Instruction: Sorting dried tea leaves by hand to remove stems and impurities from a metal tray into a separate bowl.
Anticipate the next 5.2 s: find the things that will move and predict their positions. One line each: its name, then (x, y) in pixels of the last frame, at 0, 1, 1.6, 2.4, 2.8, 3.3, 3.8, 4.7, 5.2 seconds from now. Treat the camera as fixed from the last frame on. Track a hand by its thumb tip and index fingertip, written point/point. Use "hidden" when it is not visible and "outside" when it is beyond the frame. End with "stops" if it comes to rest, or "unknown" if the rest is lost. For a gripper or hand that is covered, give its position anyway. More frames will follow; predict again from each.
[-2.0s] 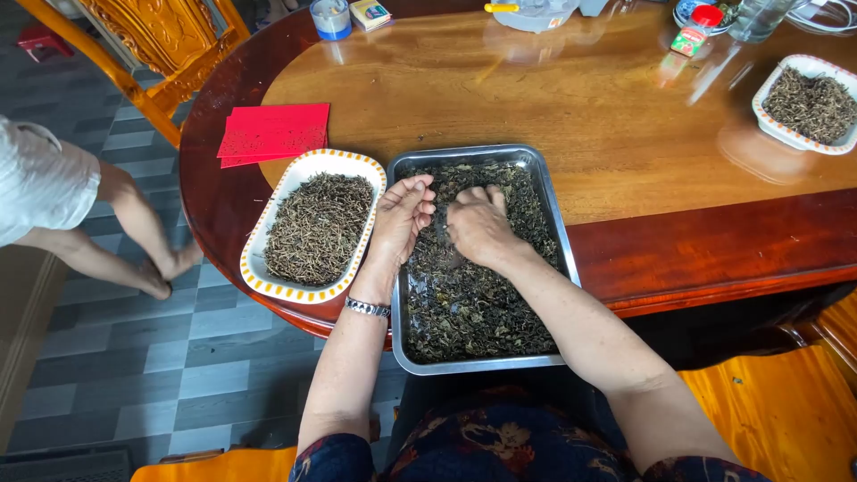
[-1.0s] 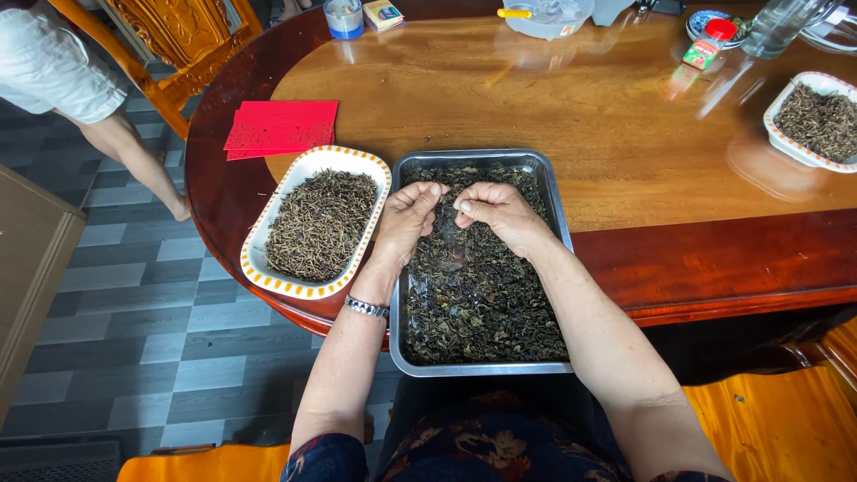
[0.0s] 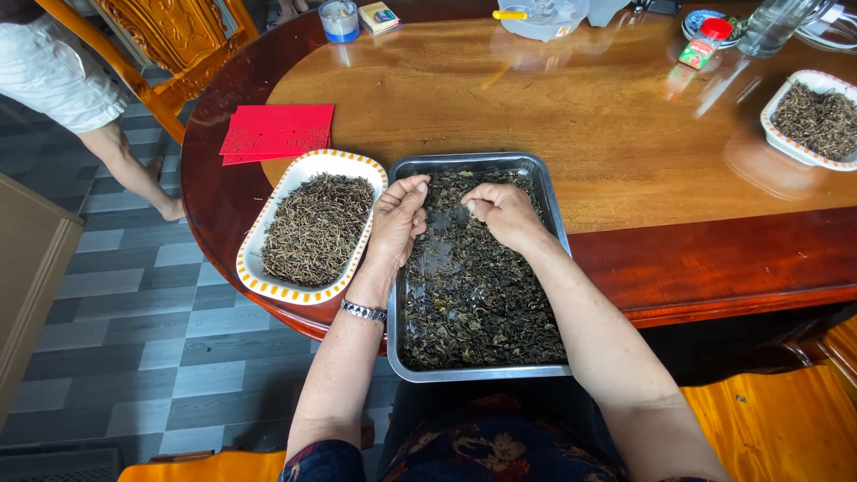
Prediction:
small bunch of dried tea stems: (422, 197) (437, 201) (432, 214) (448, 222) (441, 206) stops
left hand: (425, 183)/(429, 176) (456, 206)/(449, 190) (435, 202)/(433, 195) (458, 228)/(465, 219) (450, 204)/(454, 197) stops
right hand: (471, 206)/(461, 204) (455, 201)/(454, 206) (459, 246)/(468, 215) (474, 233)/(469, 227) (452, 243)/(449, 228) (472, 209)/(470, 203) (457, 215)/(454, 210) (462, 232)/(464, 222) (461, 212)/(461, 213)

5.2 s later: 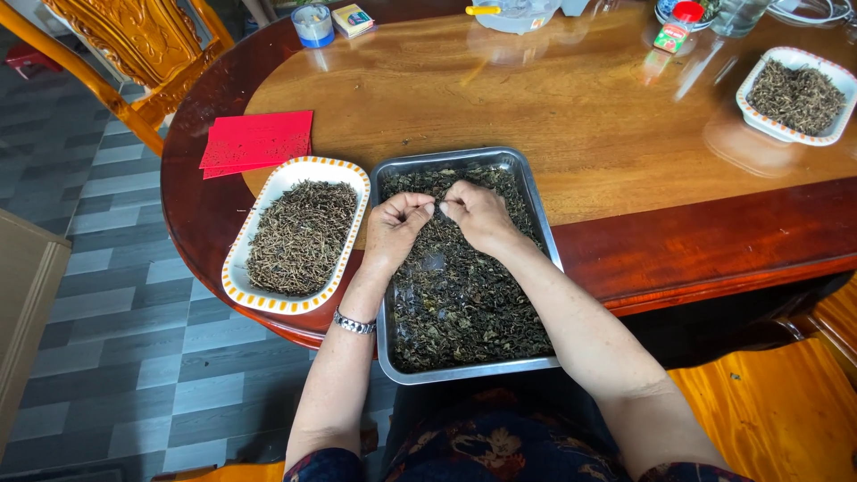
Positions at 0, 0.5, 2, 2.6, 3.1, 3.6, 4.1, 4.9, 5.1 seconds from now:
small bunch of dried tea stems: (427, 208) (426, 208) (401, 202) (400, 202) (419, 203) (410, 201) (407, 201) (415, 207) (415, 205)
left hand: (434, 207)/(434, 198) (437, 213)/(432, 197) (402, 185)/(403, 190) (400, 192)/(405, 182) (428, 201)/(429, 207) (414, 190)/(418, 198) (411, 186)/(417, 190) (415, 194)/(417, 195) (415, 199)/(420, 191)
right hand: (444, 211)/(444, 212) (445, 189)/(446, 197) (430, 232)/(424, 231) (429, 229)/(427, 225) (424, 210)/(426, 191) (428, 247)/(425, 240) (433, 227)/(426, 225) (433, 207)/(434, 198) (437, 205)/(439, 196)

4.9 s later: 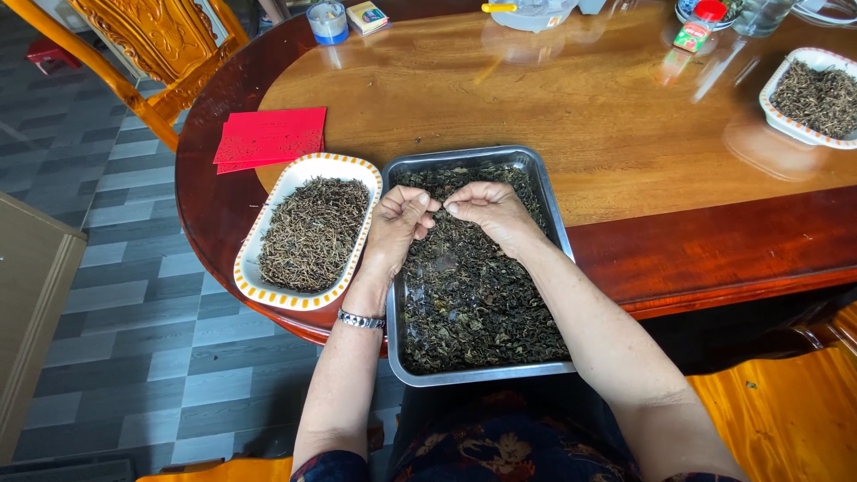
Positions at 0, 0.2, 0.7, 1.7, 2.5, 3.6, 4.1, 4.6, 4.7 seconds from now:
small bunch of dried tea stems: (427, 208) (427, 206) (422, 217) (408, 208) (424, 209) (419, 201) (418, 199) (430, 204) (431, 204)
left hand: (427, 194)/(429, 196) (427, 199)/(432, 191) (413, 187)/(447, 198) (398, 184)/(426, 188) (428, 198)/(437, 194) (422, 190)/(430, 186) (421, 190)/(428, 186) (436, 200)/(434, 197) (436, 201)/(434, 199)
right hand: (445, 208)/(446, 199) (449, 206)/(451, 196) (436, 213)/(431, 204) (454, 247)/(443, 243) (474, 247)/(461, 232) (439, 232)/(433, 229) (442, 227)/(435, 230) (440, 209)/(438, 203) (439, 211)/(437, 206)

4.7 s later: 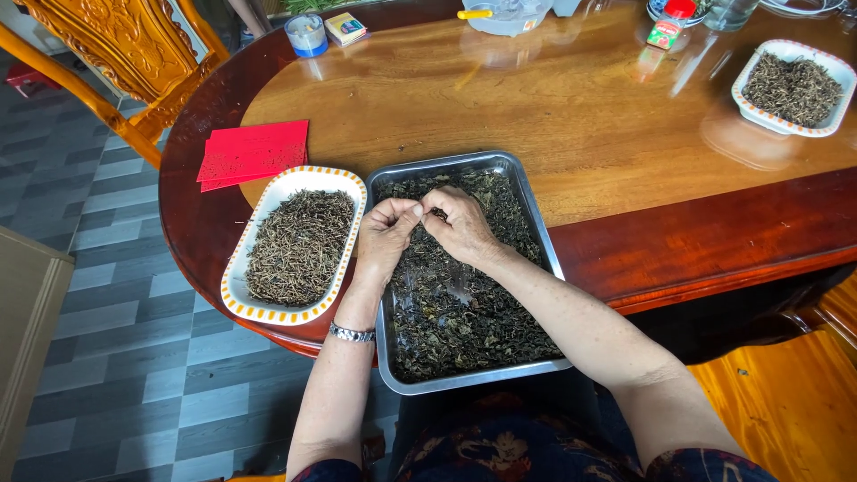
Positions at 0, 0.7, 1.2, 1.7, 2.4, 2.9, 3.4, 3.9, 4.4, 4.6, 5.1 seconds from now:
small bunch of dried tea stems: (416, 210) (402, 211) (402, 218) (396, 216) (394, 212) (417, 215) (400, 211) (401, 217) (418, 219) (407, 219) (394, 226)
left hand: (421, 207)/(420, 205) (404, 197)/(409, 210) (405, 202)/(403, 202) (395, 208)/(400, 196) (393, 203)/(400, 192) (431, 214)/(423, 205) (402, 196)/(401, 203) (402, 210)/(413, 200) (431, 217)/(428, 221) (411, 207)/(413, 216) (395, 205)/(403, 208)
right hand: (425, 217)/(422, 212) (439, 207)/(431, 202) (449, 245)/(444, 232) (449, 222)/(446, 221) (426, 233)/(423, 231) (426, 220)/(423, 212) (429, 247)/(428, 243) (432, 227)/(432, 227) (432, 209)/(433, 217) (430, 221)/(437, 209) (450, 234)/(444, 228)

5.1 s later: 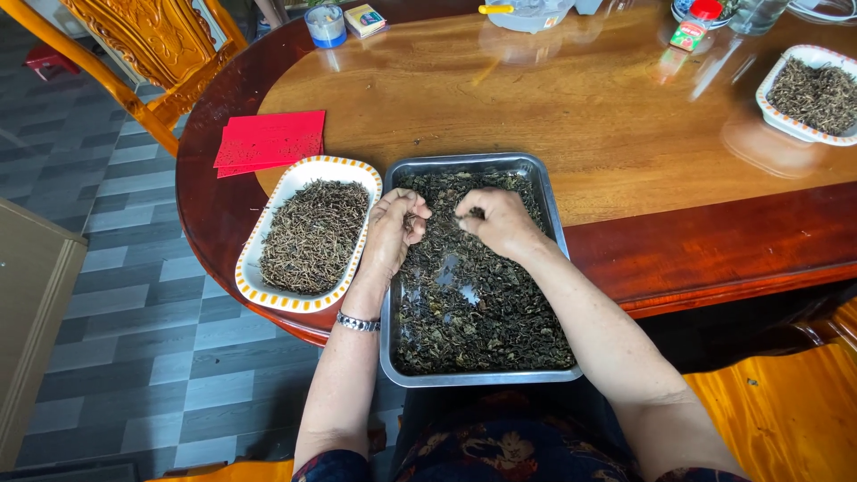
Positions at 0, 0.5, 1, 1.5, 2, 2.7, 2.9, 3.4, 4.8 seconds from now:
small bunch of dried tea stems: (410, 218) (410, 220) (405, 219) (404, 217) (407, 218) (408, 215) (408, 215) (407, 216) (438, 220)
left hand: (412, 197)/(419, 201) (415, 205)/(418, 197) (413, 205)/(415, 195) (411, 204)/(412, 193) (412, 203)/(415, 193) (416, 204)/(419, 193) (416, 203)/(420, 192) (416, 204)/(418, 192) (450, 220)/(453, 209)
right hand: (465, 229)/(459, 223) (463, 190)/(467, 211) (442, 264)/(445, 243) (449, 246)/(442, 246) (461, 212)/(463, 201) (469, 262)/(464, 260) (484, 301)/(464, 232) (453, 224)/(450, 200) (482, 220)/(479, 214)

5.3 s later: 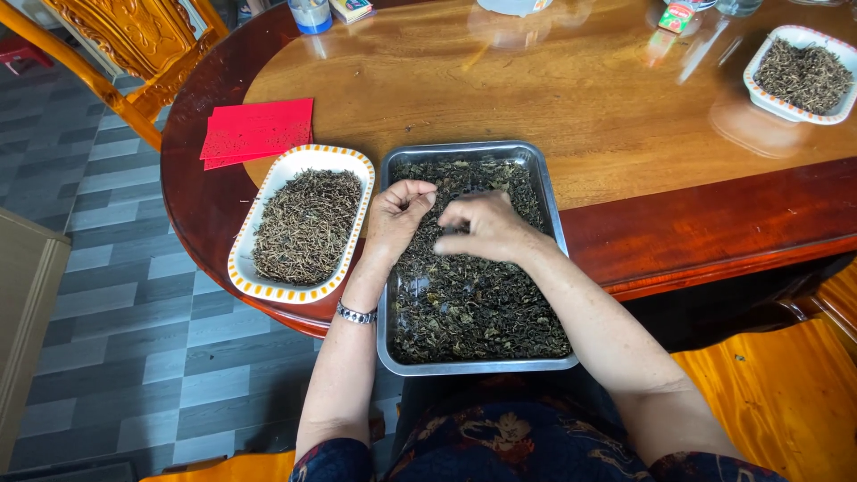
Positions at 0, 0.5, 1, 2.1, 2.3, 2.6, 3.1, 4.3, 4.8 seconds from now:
small bunch of dried tea stems: (424, 201) (425, 199) (425, 198) (412, 202) (415, 201) (413, 199) (437, 203) (443, 237) (449, 225)
left hand: (435, 195)/(437, 184) (435, 194)/(436, 184) (434, 194)/(437, 184) (417, 188)/(415, 189) (421, 190)/(419, 189) (416, 190)/(421, 183) (453, 211)/(449, 195) (453, 242)/(459, 233) (458, 232)/(459, 220)
right hand: (430, 245)/(440, 228) (459, 201)/(455, 191) (456, 243)/(453, 238) (437, 228)/(436, 226) (436, 236)/(435, 230) (441, 217)/(434, 216) (450, 197)/(446, 196) (476, 225)/(473, 228) (467, 218)/(458, 211)

